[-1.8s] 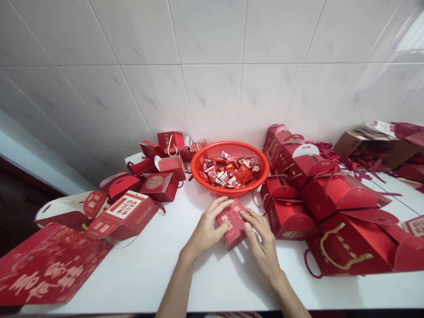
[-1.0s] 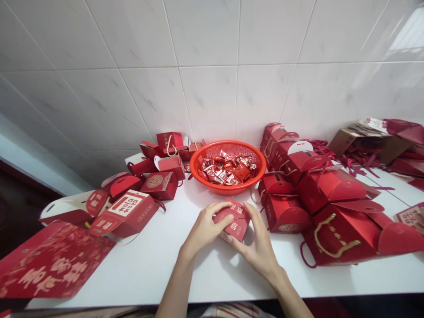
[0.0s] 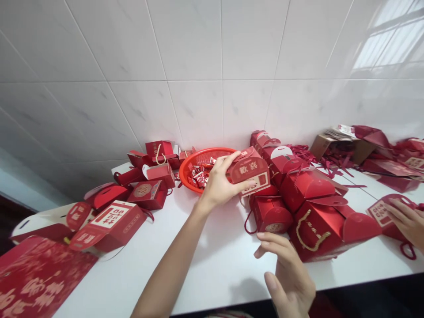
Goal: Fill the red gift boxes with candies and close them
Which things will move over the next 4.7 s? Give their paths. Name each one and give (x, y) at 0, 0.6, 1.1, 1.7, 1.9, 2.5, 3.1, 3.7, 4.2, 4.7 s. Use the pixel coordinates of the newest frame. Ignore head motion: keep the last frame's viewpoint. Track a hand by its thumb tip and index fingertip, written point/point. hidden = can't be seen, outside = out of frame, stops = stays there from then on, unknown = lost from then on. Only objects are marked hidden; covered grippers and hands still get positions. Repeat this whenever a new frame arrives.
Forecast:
red gift box with double-happiness label: (249, 172) (270, 172) (270, 178) stops
red gift box with double-happiness label: (114, 227) (114, 227) (114, 227) (114, 227) (114, 227) (114, 227) (114, 220) (127, 207) (226, 220) (226, 216)
left hand: (255, 183)/(244, 152) (274, 187)/(268, 161) (272, 184)/(267, 161) (262, 192)/(255, 181) (261, 189)/(259, 186) (235, 190)/(238, 188) (122, 210)/(88, 214) (125, 200)/(106, 196) (217, 227)/(230, 232) (224, 223)/(236, 222)
right hand: (269, 269)/(263, 245) (267, 257)/(261, 252) (264, 254)/(258, 254) (258, 249)/(253, 249) (259, 249)/(253, 248) (247, 246)/(243, 249) (232, 242)/(228, 247) (226, 238)/(222, 244) (240, 223)/(227, 213) (231, 226)/(231, 215)

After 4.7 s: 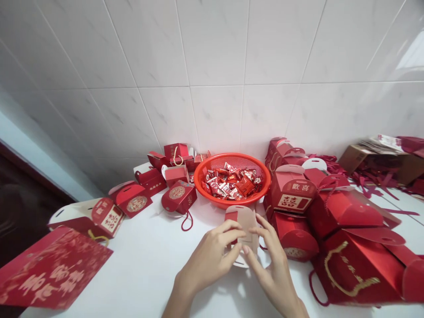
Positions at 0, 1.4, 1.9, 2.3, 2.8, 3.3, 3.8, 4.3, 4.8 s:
red gift box with double-happiness label: (242, 232) (237, 225) (238, 223) (238, 226) (238, 230) stops
left hand: (240, 242)/(253, 242) (227, 238)/(229, 207) (228, 231)/(226, 207) (221, 189)/(225, 186) (227, 191)/(232, 186) (228, 196)/(223, 197) (232, 198)/(222, 195) (231, 204)/(226, 201) (232, 204)/(228, 204)
right hand: (247, 245)/(247, 232) (244, 243)/(249, 220) unknown

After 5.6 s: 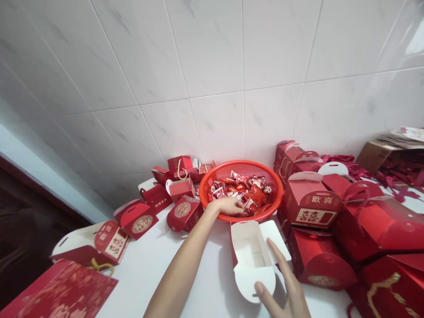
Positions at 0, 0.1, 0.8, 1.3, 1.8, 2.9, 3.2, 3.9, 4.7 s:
red and white wrapped candy: hidden hidden hidden hidden (243, 201) (253, 261) stops
left hand: (241, 213)/(243, 216) (242, 206)/(244, 210) (242, 191)/(244, 191) (237, 204)/(244, 197) (245, 207)/(248, 200) (241, 203)/(247, 197) (224, 200)/(228, 199) (242, 196)/(244, 196) (225, 204)/(231, 200)

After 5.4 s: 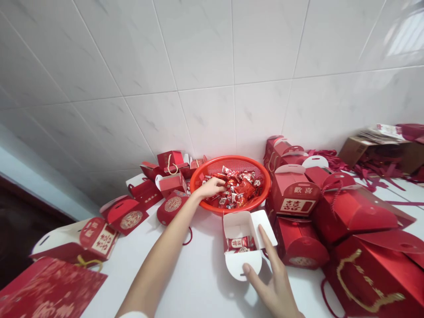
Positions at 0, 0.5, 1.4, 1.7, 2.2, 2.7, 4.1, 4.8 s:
red gift box with double-happiness label: (242, 241) (241, 241) (242, 245) (240, 248) (240, 248) (241, 250) (247, 250) (317, 232)
red wrapped candy: (225, 185) (234, 193) (230, 243) hidden hidden hidden hidden hidden
left hand: (229, 191)/(226, 193) (236, 194)/(239, 190) (228, 240)/(235, 220) (225, 230)/(236, 218) (236, 241)/(241, 219) (236, 242)/(238, 224) (249, 274)/(250, 245) (322, 264)/(321, 224)
right hand: (248, 259)/(260, 227) (248, 260)/(261, 227) (250, 263)/(265, 229) (250, 267)/(258, 234) (247, 277)/(249, 240) (248, 274)/(255, 234) (247, 272)/(262, 243) (274, 287)/(276, 263)

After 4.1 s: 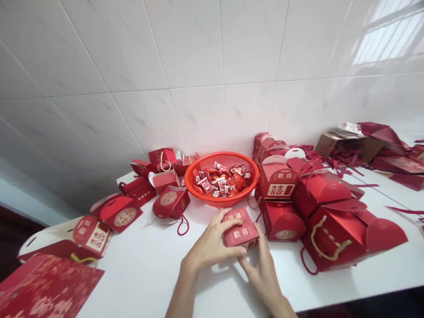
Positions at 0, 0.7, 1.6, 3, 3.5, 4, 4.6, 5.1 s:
red gift box with double-happiness label: (240, 230) (294, 204) stops
red gift box with round gold emblem and cord handle: (171, 203) (171, 203) (171, 203) (176, 199) (188, 213) (228, 242) (224, 237) (226, 233)
small pinkish-red gift box: (164, 181) (164, 181) (164, 181) (164, 181) (162, 190) (174, 207) stops
left hand: (242, 247)/(243, 225) (297, 226)/(297, 198) (297, 217)/(269, 180) (167, 209)/(165, 198) (168, 212)/(183, 217) (234, 229)/(244, 216) (206, 232)/(221, 229) (222, 246)/(219, 212)
right hand: (240, 248)/(253, 223) (263, 254)/(264, 236) (262, 254)/(256, 246) (247, 243)/(243, 242) (239, 237)/(239, 221) (236, 238)/(241, 214) (246, 227)/(235, 225) (239, 224)/(236, 213)

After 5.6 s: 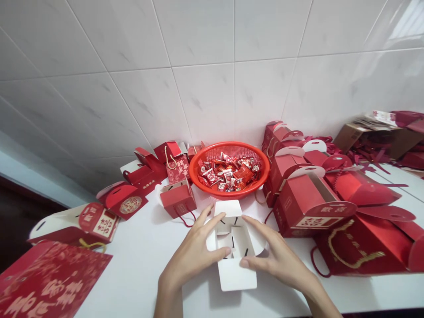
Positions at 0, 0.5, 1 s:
red gift box with round gold emblem and cord handle: (233, 244) (241, 241) (255, 248)
left hand: (224, 247)/(224, 213) (217, 233)/(230, 217) (228, 235)/(244, 222)
right hand: (240, 260)/(241, 215) (277, 214)/(249, 208) (274, 218)/(259, 212)

